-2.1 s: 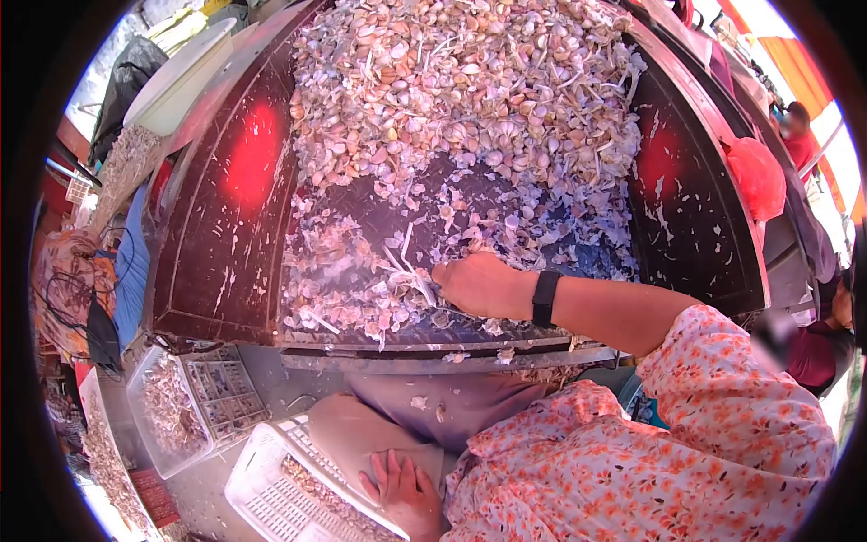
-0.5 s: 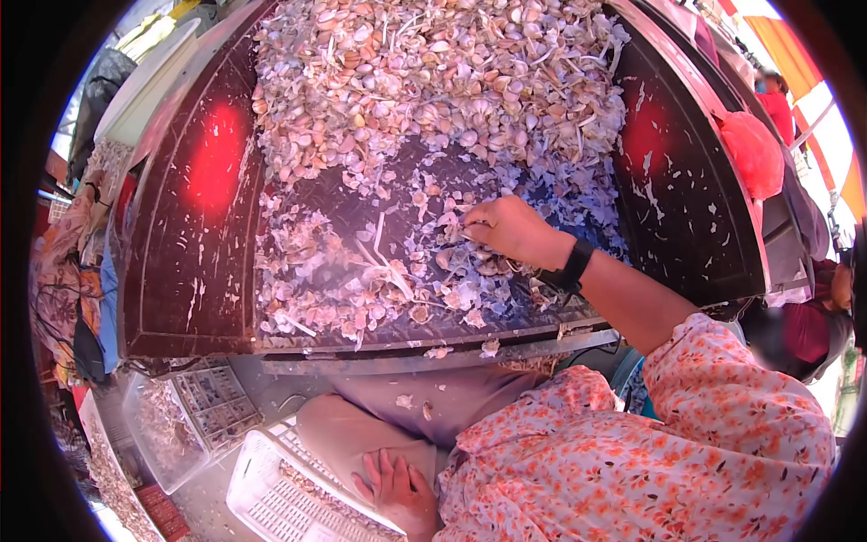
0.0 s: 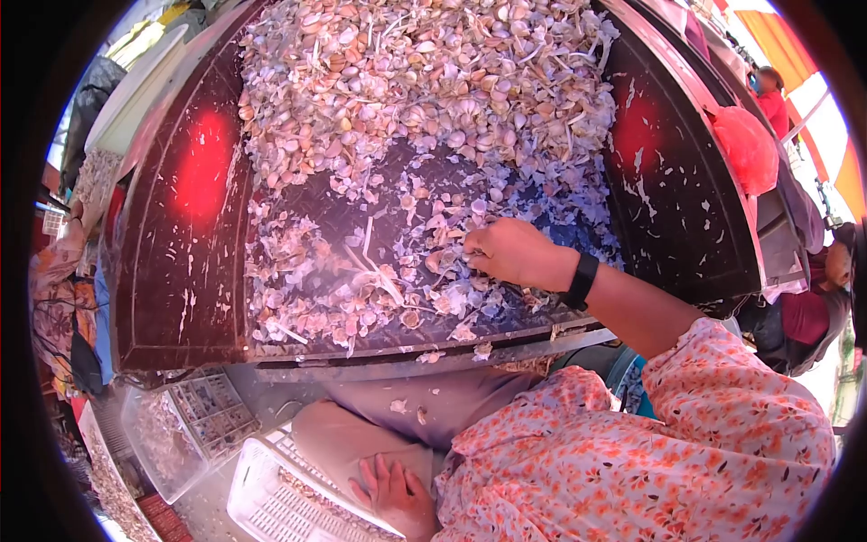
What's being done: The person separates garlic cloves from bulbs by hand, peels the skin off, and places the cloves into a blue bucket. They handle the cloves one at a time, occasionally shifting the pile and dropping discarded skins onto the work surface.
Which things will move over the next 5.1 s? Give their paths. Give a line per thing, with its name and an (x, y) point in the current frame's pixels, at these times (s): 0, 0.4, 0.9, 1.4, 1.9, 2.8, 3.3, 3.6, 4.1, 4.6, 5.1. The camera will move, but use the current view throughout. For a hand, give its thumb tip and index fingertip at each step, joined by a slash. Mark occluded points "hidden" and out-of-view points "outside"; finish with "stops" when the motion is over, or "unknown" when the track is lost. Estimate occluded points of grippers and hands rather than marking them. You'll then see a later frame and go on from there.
handful of garlic cloves: hidden (512, 230) (505, 254) (496, 282) (496, 358) (453, 403) (430, 426) (398, 516) (416, 525) (431, 532) outside
brownish garlic piece: hidden hidden hidden (484, 272) (470, 333) (420, 376) (399, 441) outside hidden hidden hidden
left hand: (410, 475)/(402, 467) (407, 474)/(399, 468) (410, 473)/(401, 465) (397, 468)/(386, 452) (458, 361)/(465, 328) (434, 385)/(413, 364) (404, 444)/(388, 422) outside unknown
right hand: (476, 260)/(475, 251) (506, 217)/(499, 226) (485, 293)/(479, 279) (495, 261)/(487, 276) (481, 341)/(476, 358) (440, 256)/(443, 249) (417, 437)/(402, 428) (392, 528)/(373, 525) (391, 505)/(388, 498) (402, 537)/(398, 529) outside

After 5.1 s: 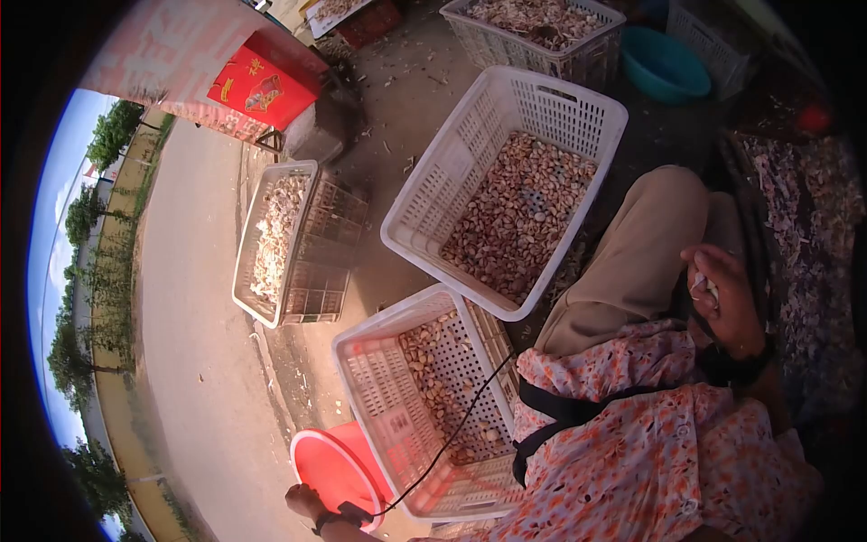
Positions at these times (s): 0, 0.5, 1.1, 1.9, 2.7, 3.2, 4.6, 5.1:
handful of garlic cloves: (706, 286) (672, 281) hidden hidden hidden hidden hidden hidden
left hand: (305, 488)/(308, 486) (309, 462)/(300, 461) (560, 383)/(559, 357) (578, 358)/(579, 331) (722, 277)/(735, 257) (807, 352)/(822, 335) (815, 347)/(826, 338) unknown
right hand: (701, 256)/(688, 256) (676, 246)/(651, 260) (689, 237)/(663, 233) (801, 328)/(806, 316) (809, 349)/(822, 348) (808, 383)/(819, 386) (832, 344)/(832, 333) (833, 338)/(830, 328)

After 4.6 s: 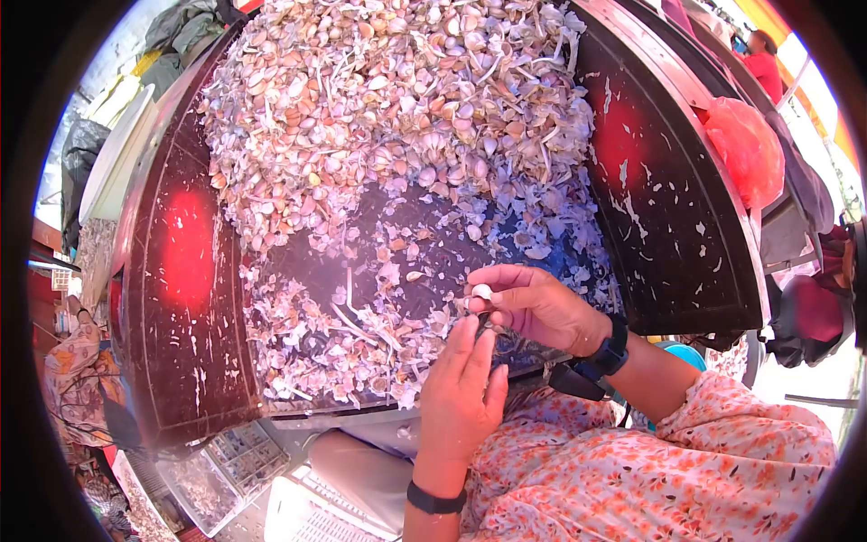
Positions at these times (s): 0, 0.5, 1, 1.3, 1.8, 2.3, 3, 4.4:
small bunch of pale garlic cloves: (482, 293) (484, 323) (477, 303) (473, 293) (467, 279) (460, 307) (448, 355) hidden
left hand: (500, 367)/(485, 330) outside (424, 290)/(418, 275) (427, 296)/(424, 294) (424, 328)/(415, 312) (440, 352)/(435, 338) (434, 375)/(419, 353) (434, 439)/(428, 427)
right hand: (494, 290)/(474, 280) (484, 301)/(468, 310) (473, 342)/(473, 344) (473, 233)/(480, 221) (472, 266)/(466, 261) (481, 288)/(493, 275) (450, 323)/(427, 348) (509, 310)/(498, 284)

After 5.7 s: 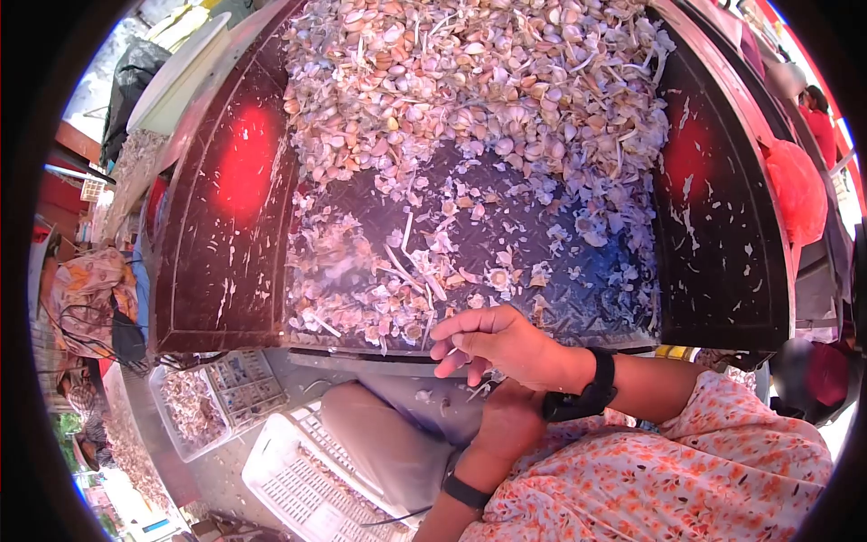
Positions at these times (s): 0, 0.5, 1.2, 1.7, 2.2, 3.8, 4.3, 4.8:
pinkish white garlic clove: hidden hidden hidden (494, 208) (465, 292) hidden hidden hidden
left hand: (542, 404)/(547, 389) (479, 305)/(445, 270) (546, 414)/(551, 388) (535, 407)/(542, 386) (447, 311)/(458, 306) unknown
right hand: (456, 340)/(433, 338) (368, 450)/(332, 399) (562, 156)/(558, 134) (503, 219)/(491, 207) (474, 299)/(459, 278) unknown

